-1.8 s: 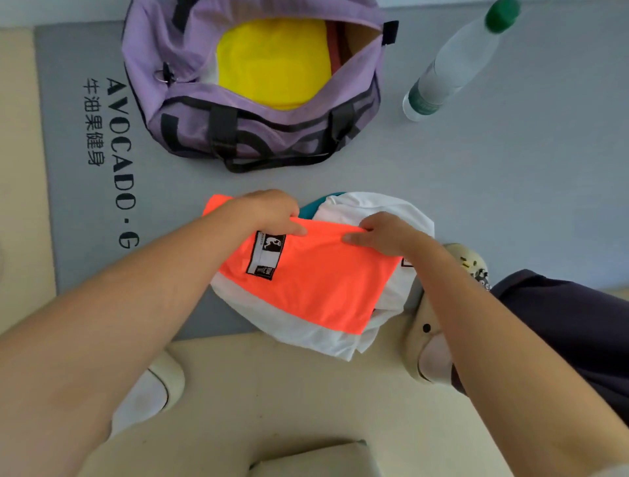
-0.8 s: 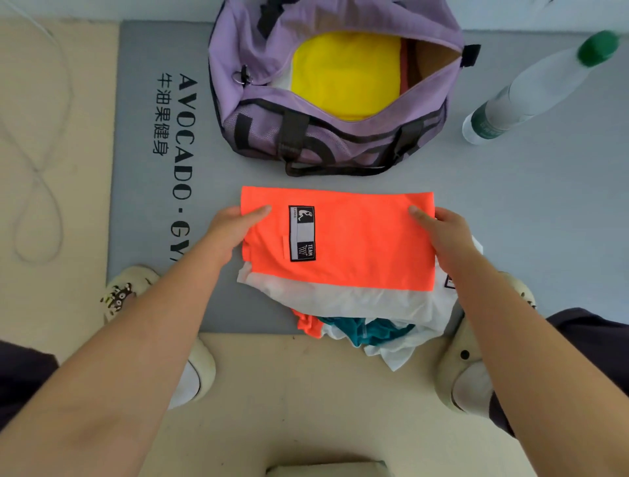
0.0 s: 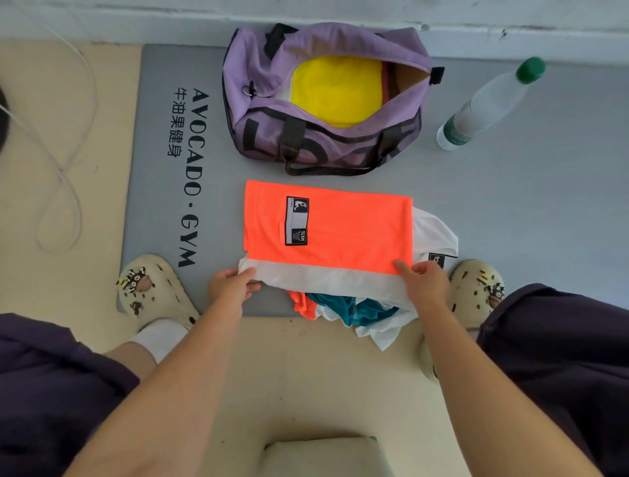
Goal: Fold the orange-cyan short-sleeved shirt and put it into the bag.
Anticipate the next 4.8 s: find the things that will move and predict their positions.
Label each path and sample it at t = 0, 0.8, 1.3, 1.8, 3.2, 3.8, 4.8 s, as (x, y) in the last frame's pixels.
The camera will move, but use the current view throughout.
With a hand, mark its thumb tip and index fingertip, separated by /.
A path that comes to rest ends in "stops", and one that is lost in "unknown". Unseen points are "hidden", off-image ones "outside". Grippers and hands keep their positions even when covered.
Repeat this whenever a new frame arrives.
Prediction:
orange, white and cyan short-sleeved shirt: (329, 242) (326, 242) (325, 240) (324, 241) (342, 231) (351, 236) (334, 247)
left hand: (255, 270)/(247, 271) (249, 254)/(236, 252) (292, 252)/(284, 222) (330, 280)/(328, 300) (343, 246)/(333, 244) (339, 248)/(332, 233) (306, 242)/(270, 211)
right hand: (397, 260)/(409, 276) (393, 259)/(416, 273) (369, 270)/(396, 245) (332, 202)/(339, 193) (354, 189)/(365, 189) (390, 196)/(387, 204) (380, 235)/(381, 211)

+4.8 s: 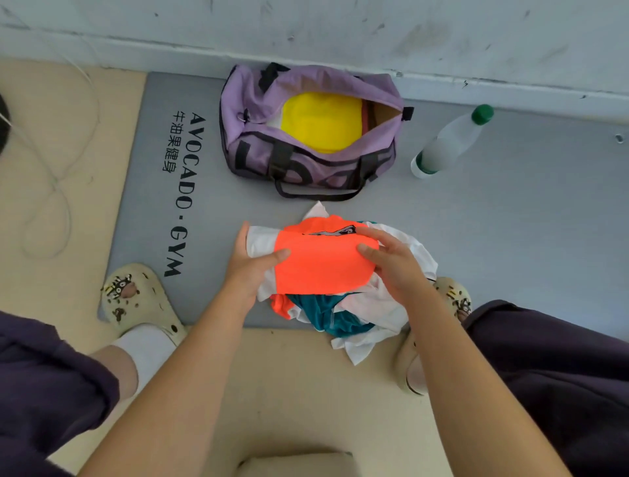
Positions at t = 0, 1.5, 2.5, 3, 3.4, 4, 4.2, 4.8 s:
orange, white and cyan short-sleeved shirt: (314, 258) (312, 260) (311, 257) (320, 267) (315, 186) (314, 261) (315, 258) (312, 250)
left hand: (289, 252)/(257, 224) (279, 249)/(273, 246) (271, 243)/(253, 230) (311, 246)/(297, 241) (281, 187)/(244, 166) (262, 230)/(245, 231) (257, 232)/(253, 229) (253, 250)/(243, 260)
right hand: (356, 248)/(358, 227) (344, 232)/(356, 234) (336, 237)/(350, 246) (353, 227)/(341, 223) (379, 179)/(387, 175) (376, 231)/(377, 223) (381, 238)/(388, 240) (365, 253)/(380, 267)

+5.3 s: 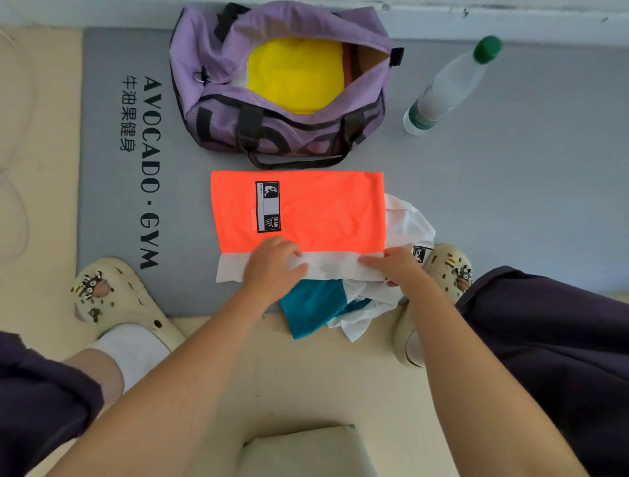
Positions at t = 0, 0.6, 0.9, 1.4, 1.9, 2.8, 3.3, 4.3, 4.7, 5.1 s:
orange, white and cyan short-sleeved shirt: (300, 231) (299, 234) (299, 234) (300, 231) (300, 209) (297, 210) (297, 211) (299, 213) (298, 213) (296, 198)
left hand: (304, 264)/(299, 256) (324, 219)/(316, 232) (311, 229)/(311, 231) (291, 274)/(290, 274) (265, 174)/(257, 182) (260, 201)/(258, 208) (279, 190)/(266, 177) (270, 200)/(267, 193) (266, 190)/(259, 190) (263, 157)/(257, 157)
right hand: (360, 256)/(371, 263) (353, 200)/(349, 213) (325, 220)/(351, 227) (328, 213)/(332, 202) (349, 164)/(366, 156) (344, 181)/(351, 178) (318, 176)/(319, 175) (312, 201)/(327, 181) (329, 184)/(339, 178) (344, 158)/(357, 150)

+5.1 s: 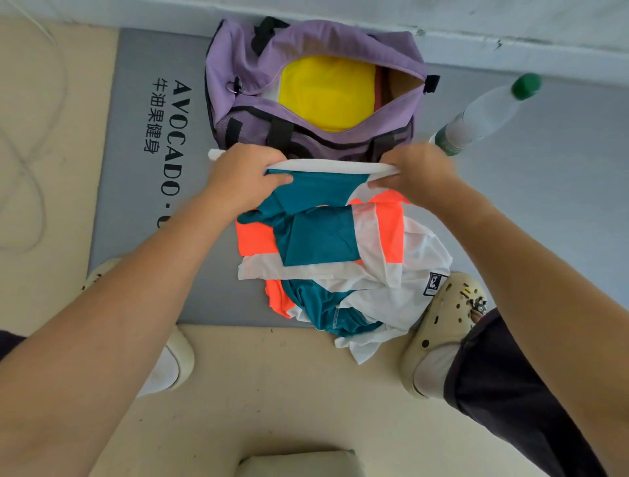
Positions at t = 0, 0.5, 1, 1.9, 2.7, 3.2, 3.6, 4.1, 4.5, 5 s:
orange, white and cyan short-sleeved shirt: (319, 216) (319, 242) (319, 242) (318, 235) (319, 234) (326, 242) (319, 244) (321, 226) (326, 215) (316, 194)
left hand: (291, 174)/(285, 172) (295, 265)/(289, 240) (298, 233)/(290, 200) (318, 275)/(322, 285) (320, 236)/(325, 250) (322, 243)/(325, 250) (293, 229)/(294, 223) (283, 212)/(275, 186) (291, 212)/(289, 163) (272, 180)/(268, 159)
right hand: (371, 180)/(385, 174) (373, 252)/(394, 245) (388, 213)/(401, 219) (322, 211)/(330, 181) (322, 213)/(327, 192) (349, 226)/(353, 216) (360, 201)/(347, 197) (381, 188)/(397, 148) (379, 210)/(381, 165) (377, 176)/(381, 152)

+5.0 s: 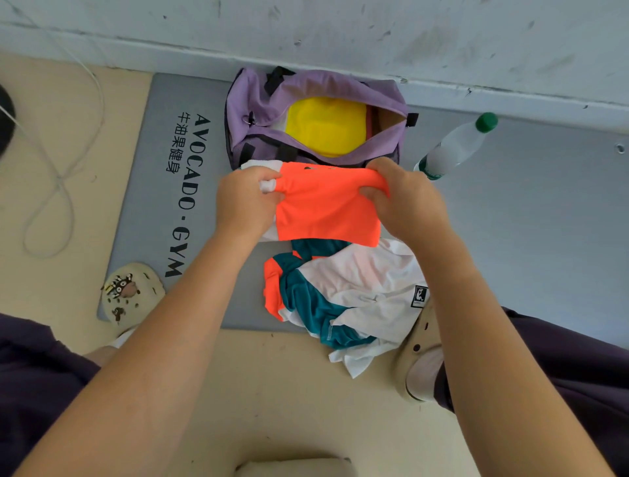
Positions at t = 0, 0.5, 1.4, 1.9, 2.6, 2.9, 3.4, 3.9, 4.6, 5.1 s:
orange, white and cyan short-sleeved shirt: (316, 202) (324, 245) (317, 267) (324, 261) (294, 187) (317, 160) (348, 247) (303, 261) (297, 263) (298, 264)
left hand: (280, 190)/(277, 173) (284, 224)/(289, 214) (325, 288)/(316, 273) (303, 229)/(303, 235) (331, 151)/(335, 147) (336, 178)/(291, 164) (295, 218)/(290, 219) (231, 262)/(228, 269) (294, 296)/(289, 280) (287, 245)/(287, 250)
right hand: (366, 187)/(369, 168) (368, 188)/(364, 194) (348, 278)/(365, 285) (341, 215)/(334, 220) (343, 167)/(328, 146) (371, 139)/(361, 130) (275, 179)/(298, 177) (353, 259)/(370, 250) (345, 281)/(355, 301) (327, 293)/(336, 291)

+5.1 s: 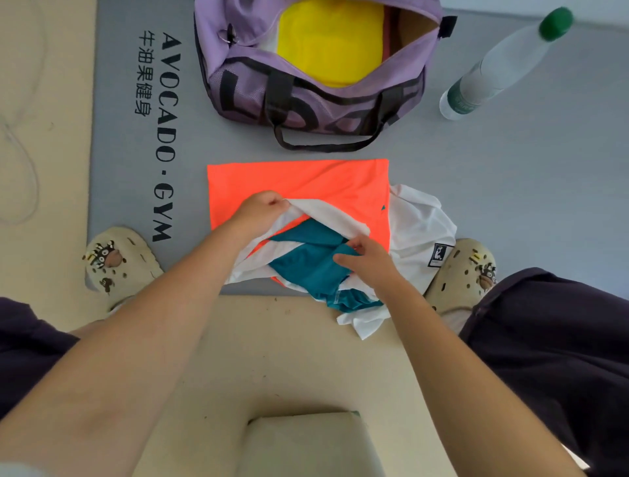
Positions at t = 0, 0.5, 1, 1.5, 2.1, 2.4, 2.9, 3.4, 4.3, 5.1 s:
left hand: (287, 202)/(287, 208) (331, 211)/(325, 212) (309, 231)/(307, 237) (277, 205)/(276, 209) (273, 213)/(252, 197) (286, 184)/(265, 170) (285, 165)/(286, 175) (325, 224)/(317, 230) (220, 258)/(223, 270) (326, 222)/(317, 189)
right hand: (334, 256)/(344, 253) (331, 251)/(334, 256) (323, 257)/(338, 263) (327, 221)/(330, 211) (305, 230)/(326, 235) (339, 218)/(338, 228) (325, 195)/(313, 208) (373, 192)/(374, 194) (380, 235)/(383, 247) (359, 186)/(384, 187)

